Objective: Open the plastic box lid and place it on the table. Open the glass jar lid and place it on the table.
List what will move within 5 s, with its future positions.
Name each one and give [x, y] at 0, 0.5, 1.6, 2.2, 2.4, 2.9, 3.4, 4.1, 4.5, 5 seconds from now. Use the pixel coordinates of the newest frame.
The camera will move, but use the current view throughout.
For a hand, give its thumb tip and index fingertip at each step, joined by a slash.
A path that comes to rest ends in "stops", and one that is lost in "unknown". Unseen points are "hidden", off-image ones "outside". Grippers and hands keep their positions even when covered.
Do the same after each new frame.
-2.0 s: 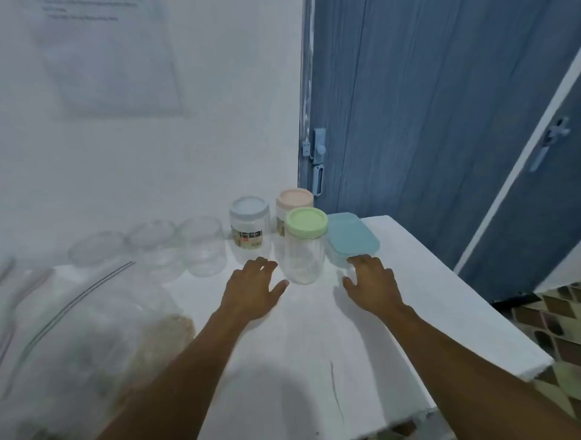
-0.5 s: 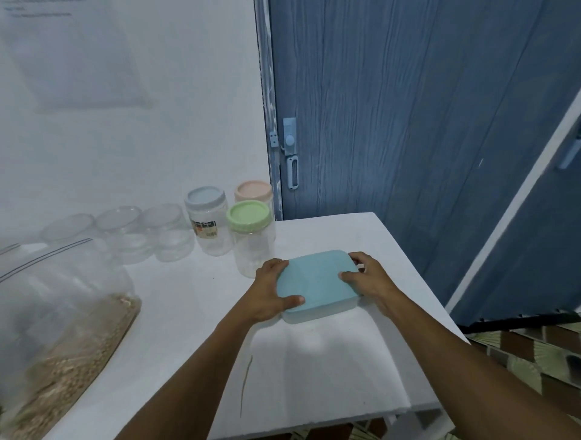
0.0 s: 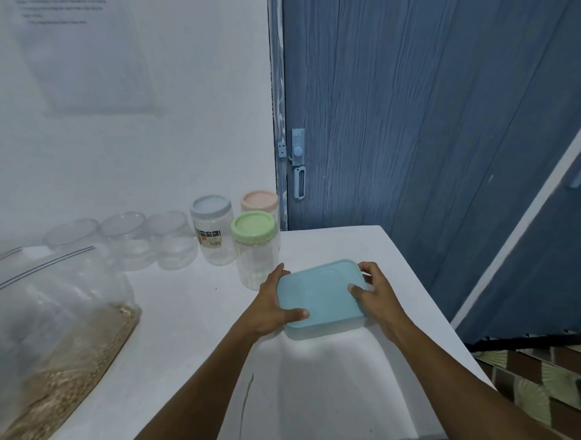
light blue plastic box lid: [323, 294] [331, 306] [335, 307] [355, 282] [360, 269] [372, 272] [373, 286] [360, 260] [369, 254] [366, 259]
translucent rectangular plastic box: [325, 310] [332, 320] [333, 323] [316, 305] [317, 308] [316, 299] [324, 269] [320, 254] stops
left hand: [311, 312]/[285, 268] [316, 311]/[307, 281] [287, 285]/[303, 290] [266, 293]/[280, 292] [273, 292]/[285, 292] [280, 296]/[281, 308] [301, 274]/[296, 259] [297, 259]/[294, 246] [304, 270]/[300, 260] [168, 293]/[168, 285]
right hand: [351, 284]/[354, 269] [336, 277]/[333, 255] [320, 282]/[325, 276] [362, 263]/[360, 259] [378, 267]/[373, 263] [400, 277]/[404, 262] [370, 271]/[376, 253] [355, 254]/[359, 242] [347, 250]/[345, 244] [237, 294]/[230, 296]

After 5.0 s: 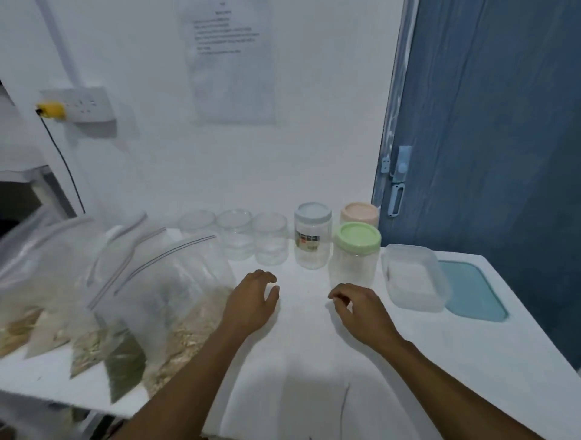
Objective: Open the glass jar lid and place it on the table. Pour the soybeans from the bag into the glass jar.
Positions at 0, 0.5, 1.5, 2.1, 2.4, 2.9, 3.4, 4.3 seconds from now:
clear glass jar: [271, 241] [271, 241] [318, 324] [320, 329] [317, 327] [311, 318] [319, 321] [255, 318]
clear round jar lid: [270, 223] [270, 223] [316, 300] [321, 301] [319, 298] [361, 295] [377, 342] [341, 344]
zip bag of soybeans: [180, 313] [180, 313] [180, 313] [180, 313] [180, 313] [180, 313] [180, 313] [199, 318]
left hand: [276, 285]/[274, 279] [232, 246]/[231, 236] [329, 350]/[311, 300] [332, 357]/[322, 305] [328, 356]/[318, 303] [319, 353]/[304, 295] [328, 350]/[311, 294] [169, 267]/[172, 255]
right hand: [336, 299]/[329, 300] [253, 229]/[262, 211] [311, 327]/[293, 279] [300, 305]/[299, 279] [301, 318]/[299, 276] [352, 307]/[367, 275] [375, 373]/[381, 323] [226, 276]/[221, 283]

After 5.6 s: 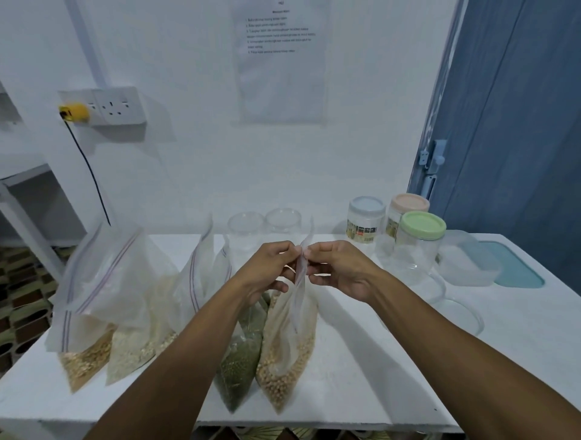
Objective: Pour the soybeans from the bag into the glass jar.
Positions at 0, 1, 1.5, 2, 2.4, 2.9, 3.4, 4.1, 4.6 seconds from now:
zip bag of soybeans: [289, 327] [293, 327] [294, 323] [296, 313] [306, 315] [309, 314] [334, 305] [345, 282] [357, 257]
left hand: [302, 246]/[300, 264] [298, 252]/[297, 268] [275, 255]/[280, 268] [237, 244]/[238, 254] [253, 230]/[245, 254] [296, 236]/[301, 226] [312, 210]/[316, 210] [298, 254]/[316, 238] [281, 240]/[291, 245]
right hand: [302, 255]/[301, 259] [309, 264]/[308, 267] [332, 260]/[332, 261] [364, 242]/[361, 244] [345, 233]/[343, 230] [337, 289]/[341, 289] [337, 218]/[346, 211] [322, 188]/[324, 199] [329, 164]/[328, 173]

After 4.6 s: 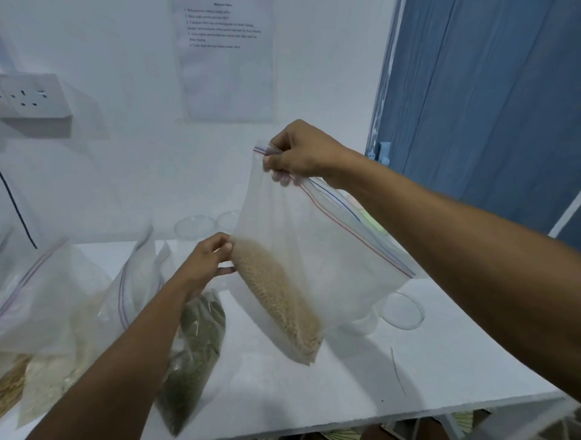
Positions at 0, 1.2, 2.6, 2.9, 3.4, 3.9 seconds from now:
zip bag of soybeans: [304, 259] [277, 236] [291, 223] [300, 217] [303, 212] [307, 208]
left hand: [230, 244]/[240, 249] [190, 209]/[191, 216] [221, 155]/[226, 157] [233, 146]/[236, 146] [238, 133]/[241, 131] [252, 129]/[255, 127]
right hand: [272, 164]/[272, 174] [309, 164]/[308, 174] [363, 156]/[358, 166] [377, 155]/[370, 165] [385, 151]/[377, 161] [391, 159]/[383, 170]

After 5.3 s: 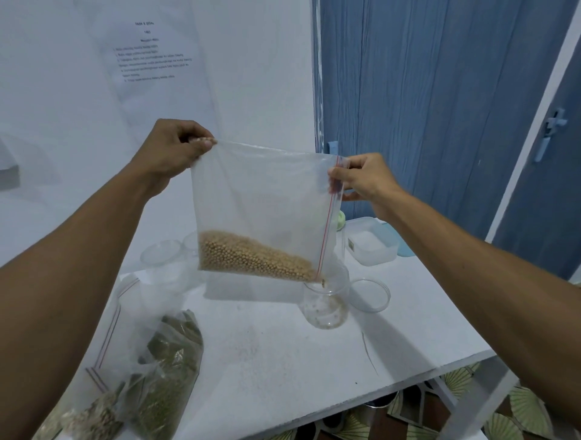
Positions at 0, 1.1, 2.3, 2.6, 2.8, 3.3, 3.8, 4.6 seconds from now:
zip bag of soybeans: [265, 214] [271, 215] [279, 214] [280, 213] [282, 212] [283, 209] stops
left hand: [210, 144]/[214, 144] [213, 140]/[211, 148] [232, 133]/[233, 138] [235, 130]/[234, 136] [237, 128]/[237, 135] [242, 123]/[242, 129] [248, 120]/[247, 127] [249, 116]/[248, 123]
right hand: [331, 170]/[329, 176] [335, 169]/[333, 176] [346, 173]/[344, 180] [348, 174]/[346, 179] [349, 175]/[346, 180] [352, 171]/[349, 176] [356, 172]/[353, 176] [356, 168]/[353, 169]

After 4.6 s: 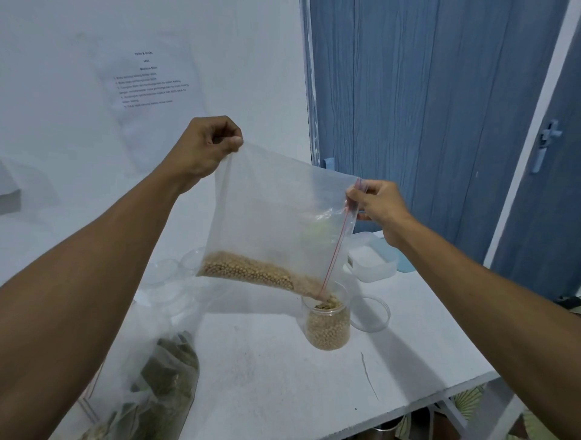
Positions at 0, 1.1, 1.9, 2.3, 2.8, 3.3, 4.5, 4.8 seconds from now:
zip bag of soybeans: [279, 227] [280, 223] [279, 222] [284, 222] [285, 222] [289, 221] [298, 214] [301, 206]
left hand: [241, 140]/[240, 147] [247, 134]/[246, 141] [252, 126]/[251, 133] [258, 124]/[257, 129] [262, 122]/[259, 130] [267, 124]/[265, 131] [290, 116]/[289, 120] [288, 113]/[288, 118]
right hand: [349, 188]/[346, 188] [354, 189]/[352, 191] [359, 190]/[357, 192] [363, 191]/[359, 193] [366, 191]/[363, 193] [368, 193]/[365, 195] [379, 188]/[378, 189] [379, 187]/[377, 187]

